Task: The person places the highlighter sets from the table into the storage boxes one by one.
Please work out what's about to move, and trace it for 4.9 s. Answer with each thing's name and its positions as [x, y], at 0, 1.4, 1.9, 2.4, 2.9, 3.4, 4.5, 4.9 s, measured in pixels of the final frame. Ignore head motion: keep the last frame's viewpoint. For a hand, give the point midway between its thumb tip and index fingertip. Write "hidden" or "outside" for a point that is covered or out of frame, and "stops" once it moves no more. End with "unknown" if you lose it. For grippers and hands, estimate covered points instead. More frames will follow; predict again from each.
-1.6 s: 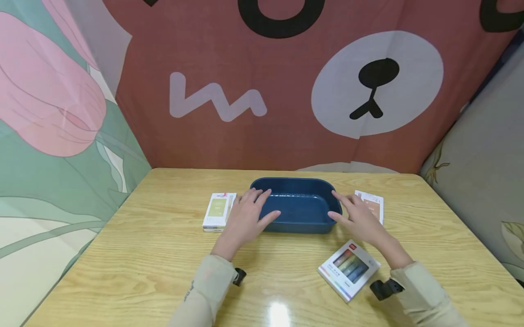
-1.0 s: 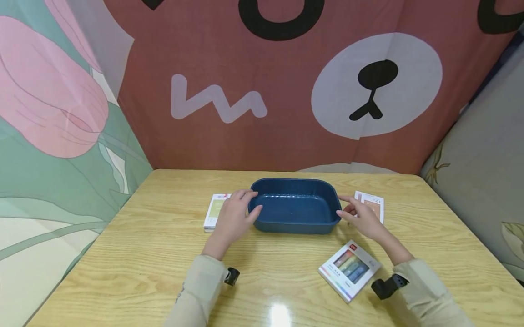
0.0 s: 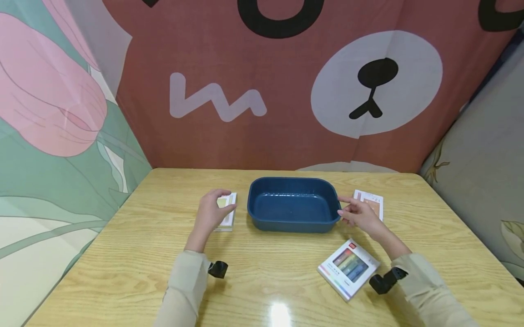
left hand: [235, 199] [219, 208] [225, 219] [223, 215] [221, 211] [220, 212] [219, 201] [214, 199]

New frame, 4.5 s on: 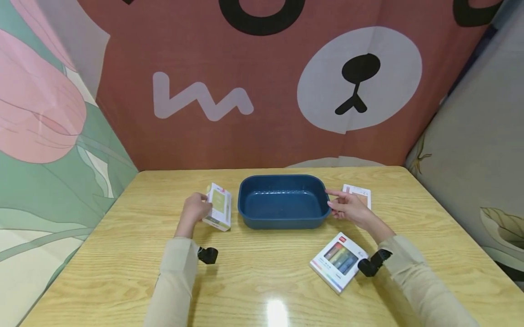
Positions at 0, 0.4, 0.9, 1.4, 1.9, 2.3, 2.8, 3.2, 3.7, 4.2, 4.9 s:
white highlighter box with yellow-green panel: [218, 205] [213, 202] [210, 191] [217, 182] [234, 183] [245, 188] [251, 193] [255, 196] [257, 198] [259, 198] [262, 202]
left hand: [209, 202] [203, 200] [200, 190] [206, 181] [224, 182] [236, 188] [246, 195] [250, 200] stops

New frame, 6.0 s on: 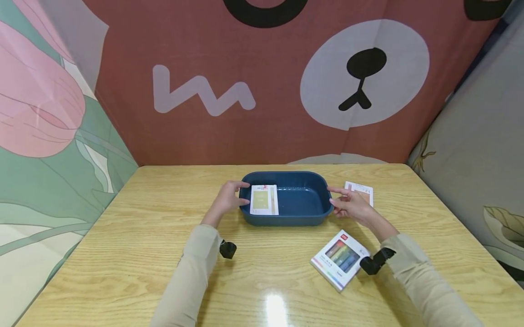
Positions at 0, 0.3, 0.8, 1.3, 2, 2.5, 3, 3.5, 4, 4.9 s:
white box of rainbow highlighters: [340, 259] [340, 259] [340, 259] [340, 259] [340, 259] [340, 259] [341, 259] [341, 259] [342, 253] [344, 241]
right hand: [331, 194] [332, 193] [335, 196] [340, 208] [347, 228] [355, 238] [358, 250] [359, 251] [356, 239] [362, 226]

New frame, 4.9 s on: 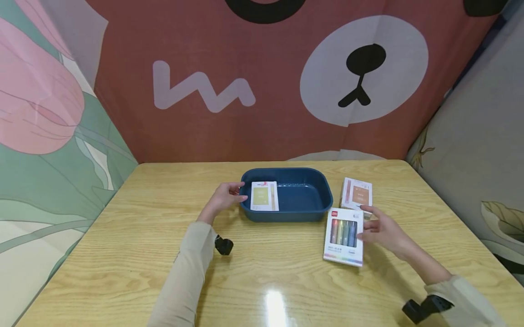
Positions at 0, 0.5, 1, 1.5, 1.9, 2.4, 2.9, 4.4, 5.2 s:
white box of rainbow highlighters: [344, 236] [362, 225] [358, 203] [337, 190] [323, 186] [310, 186] [303, 191] [296, 196] [297, 197]
right hand: [362, 222] [377, 208] [374, 188] [353, 176] [339, 174] [324, 173] [314, 182] [313, 198] [313, 185]

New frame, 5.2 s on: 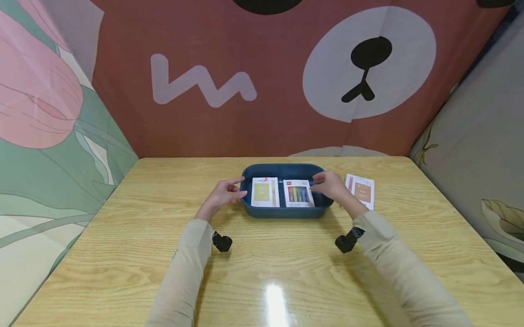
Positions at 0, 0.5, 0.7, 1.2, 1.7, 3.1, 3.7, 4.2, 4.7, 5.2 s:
right hand: [314, 182] [322, 178] [327, 176] [346, 177] [355, 184] [355, 199] [353, 202] [354, 197] [359, 189] [367, 187]

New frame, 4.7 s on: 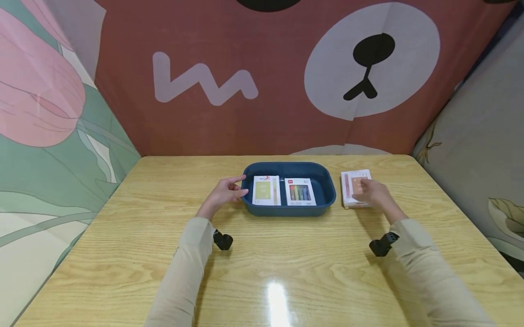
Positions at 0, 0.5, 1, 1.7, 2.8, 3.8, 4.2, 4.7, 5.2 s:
white highlighter box with orange panel: [357, 188] [358, 188] [358, 190] [363, 185] [345, 167] [315, 180] [311, 183] [306, 184] [304, 185]
right hand: [361, 187] [369, 186] [371, 189] [377, 183] [361, 165] [329, 175] [323, 178] [320, 180] [317, 185]

